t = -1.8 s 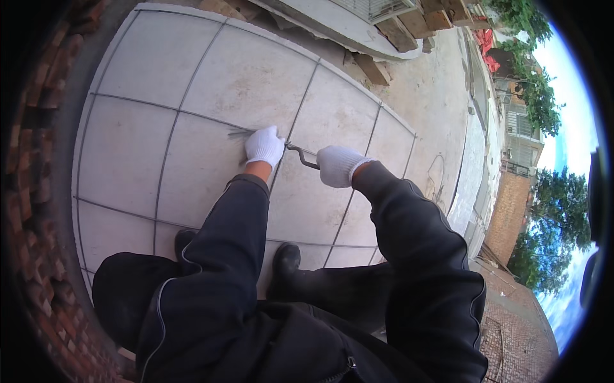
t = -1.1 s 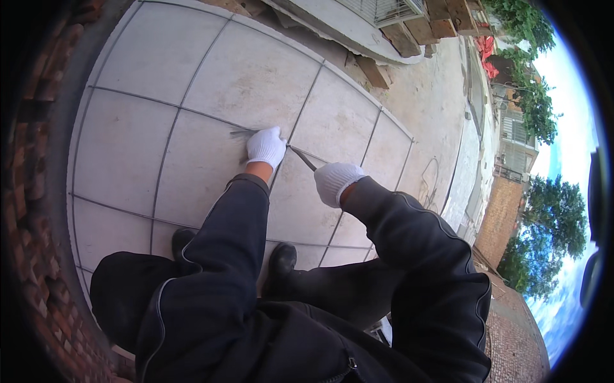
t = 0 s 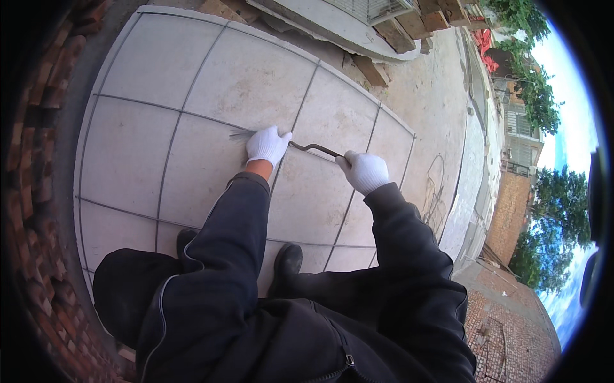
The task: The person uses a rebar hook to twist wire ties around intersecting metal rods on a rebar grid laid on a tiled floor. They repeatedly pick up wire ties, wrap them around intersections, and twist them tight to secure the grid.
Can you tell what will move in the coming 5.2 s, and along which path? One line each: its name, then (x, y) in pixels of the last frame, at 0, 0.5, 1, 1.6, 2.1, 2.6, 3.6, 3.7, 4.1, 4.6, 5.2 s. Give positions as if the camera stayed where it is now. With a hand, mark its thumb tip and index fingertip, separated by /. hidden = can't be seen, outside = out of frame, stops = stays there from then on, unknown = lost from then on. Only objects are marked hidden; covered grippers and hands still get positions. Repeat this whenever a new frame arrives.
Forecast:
metal rebar hook: (331, 153) (329, 158) (320, 159) (316, 141) (448, 166) (408, 188) (424, 214) (423, 214) (432, 214) (443, 232) (446, 243)
bundle of wire ties: (243, 135) (242, 135) (238, 133) (251, 105) (376, 149) (392, 178) (374, 160) (373, 160) (375, 192) (375, 232) (383, 246)
single thin wire tie: hidden hidden hidden hidden hidden hidden (390, 201) (392, 198) (401, 200) (415, 208) (419, 221)
left hand: (286, 136)/(275, 138) (281, 136)/(272, 136) (277, 134)/(267, 134) (270, 108)/(264, 114) (356, 86)/(402, 105) (402, 154)/(415, 152) (385, 202)/(382, 200) (384, 203)/(381, 200) (393, 207)/(388, 207) (407, 211)/(404, 217) (411, 220)/(408, 232)
right hand: (340, 160)/(350, 167) (338, 163)/(345, 174) (325, 170)/(331, 181) (317, 149)/(311, 160) (423, 167)/(419, 162) (395, 171)/(396, 166) (401, 205)/(391, 211) (403, 203)/(393, 213) (416, 202)/(408, 208) (427, 215)/(420, 201) (430, 225)/(424, 215)

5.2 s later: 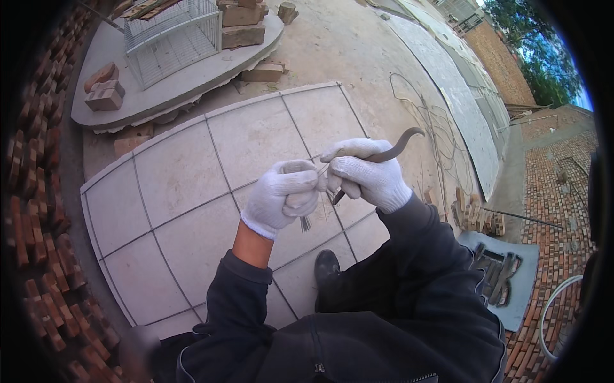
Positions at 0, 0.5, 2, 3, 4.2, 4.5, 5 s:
metal rebar hook: (378, 158) (374, 145) (294, 100) (329, 121) (325, 216) (326, 211) (329, 213)
bundle of wire ties: (304, 219) (296, 206) (252, 184) (290, 186) (288, 203) stops
single thin wire tie: (321, 168) (322, 163) (259, 128) (309, 155) hidden hidden hidden
left hand: (313, 175)/(320, 186) (314, 174)/(325, 177) (249, 142)/(252, 147) (304, 154)/(304, 157) (309, 181)/(308, 186) (308, 180)/(305, 184) (310, 177)/(310, 183)
right hand: (335, 161)/(324, 157) (333, 148)/(326, 152) (267, 106)/(263, 115) (315, 124)/(316, 132) (329, 215)/(332, 213) stops

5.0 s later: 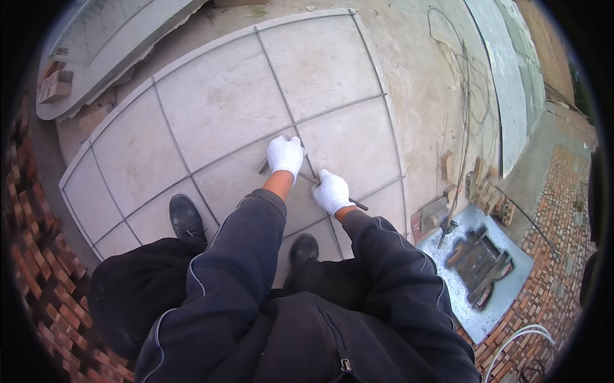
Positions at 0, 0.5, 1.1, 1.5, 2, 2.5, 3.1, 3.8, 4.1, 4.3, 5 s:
metal rebar hook: (316, 182) (313, 180) (338, 134) (320, 123) (321, 124) (313, 139) (322, 133) (322, 150) (330, 150) (321, 158) (332, 139)
bundle of wire ties: (265, 167) (262, 171) hidden hidden hidden (263, 162) (251, 147) (250, 150) stops
left hand: (293, 139)/(294, 145) (292, 137)/(292, 139) (297, 140)/(301, 145) (297, 141)/(300, 145) (298, 141)/(301, 145) (296, 137)/(296, 142) (292, 125)/(283, 127) stops
right hand: (314, 183)/(318, 181) (313, 183)/(317, 180) (330, 141)/(327, 141) (323, 125)/(325, 123) (327, 126)/(328, 128) (312, 142)/(314, 147) (328, 138)/(333, 142) (332, 155)/(339, 158) (336, 164)/(341, 172) (336, 170)/(338, 173) (343, 150)/(349, 155)

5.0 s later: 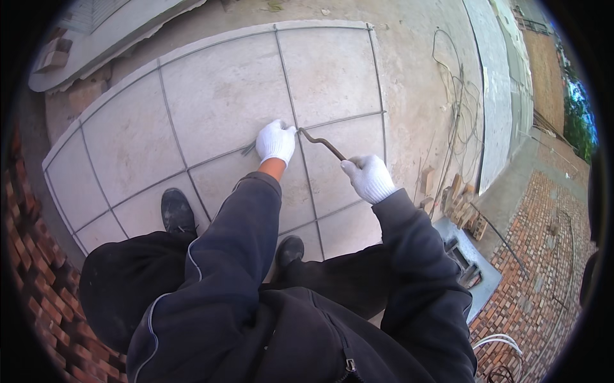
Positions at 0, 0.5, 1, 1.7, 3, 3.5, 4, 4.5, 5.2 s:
metal rebar hook: (335, 151) (339, 154) (342, 136) (311, 103) (147, 204) (171, 226) (185, 235) (195, 249) (207, 231)
bundle of wire ties: (248, 149) (249, 149) (247, 148) (156, 160) outside outside (142, 340) (142, 294) (183, 331)
left hand: (294, 128)/(283, 129) (293, 128)/(283, 128) (288, 125)/(280, 127) (102, 119)/(112, 109) outside outside (116, 337)/(117, 330) (135, 291)/(145, 281) (137, 339)/(158, 316)
right hand: (345, 164)/(348, 168) (347, 163)/(345, 175) (344, 151)/(339, 160) (324, 94)/(328, 93) (148, 197)/(147, 179) (167, 223)/(169, 213) (199, 242)/(206, 233) (204, 259)/(211, 253) (210, 247)/(211, 243)

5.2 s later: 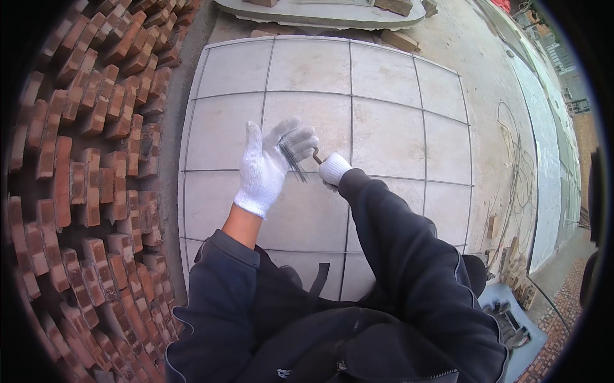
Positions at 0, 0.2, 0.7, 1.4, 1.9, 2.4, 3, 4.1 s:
metal rebar hook: (319, 160) (334, 151) (400, 227) (394, 212) (399, 219) (399, 200) (390, 204) (404, 203)
bundle of wire ties: (292, 160) (287, 191) (367, 224) (360, 215) (360, 219) (326, 194) (338, 196) (348, 253)
left hand: (234, 129)/(286, 124) (242, 165)/(287, 152) (339, 203)/(375, 197) (343, 191)/(363, 179) (356, 205)/(356, 189) (358, 210)/(355, 206) (361, 222)/(358, 224) (369, 224)/(371, 226)
right hand: (313, 178)/(313, 178) (331, 166)/(329, 164) (369, 220)/(365, 220) (363, 210)/(359, 209) (369, 211)/(364, 207) (372, 208)/(367, 208) (369, 213)/(375, 227) (376, 201)/(373, 202)

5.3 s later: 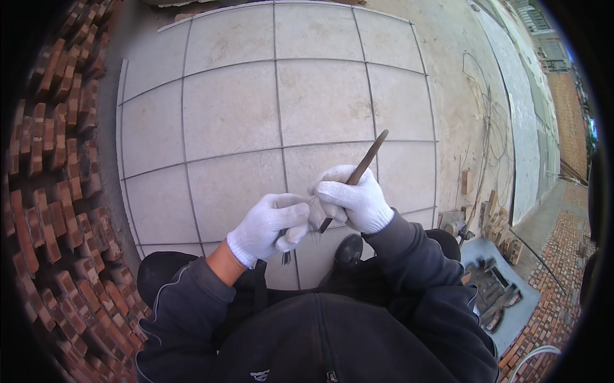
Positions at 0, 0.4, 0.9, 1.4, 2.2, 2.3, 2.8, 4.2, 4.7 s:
metal rebar hook: (357, 175) (354, 171) (351, 171) (336, 178) (334, 182) (341, 183) (327, 158) (307, 166) (313, 166)
bundle of wire ties: (286, 251) (289, 235) (280, 245) hidden hidden hidden (255, 178) (250, 165) (250, 156)
single thin wire tie: (314, 198) (311, 194) (308, 189) (297, 192) hidden hidden hidden (287, 150) (285, 147)
left hand: (305, 204)/(316, 218) (299, 194)/(316, 207) (301, 198)/(306, 201) (295, 198)/(298, 201) (272, 161)/(271, 165) (275, 159)/(275, 164) (282, 154)/(278, 158) (281, 151)/(280, 153) (284, 146)/(281, 147)
right hand: (319, 186)/(313, 191) (318, 176)/(315, 183) (313, 175)/(312, 182) (304, 174)/(301, 182) (318, 177)/(315, 188) (319, 180)/(316, 190) (324, 162)/(327, 161) (299, 160)/(302, 168) (301, 155)/(306, 168)

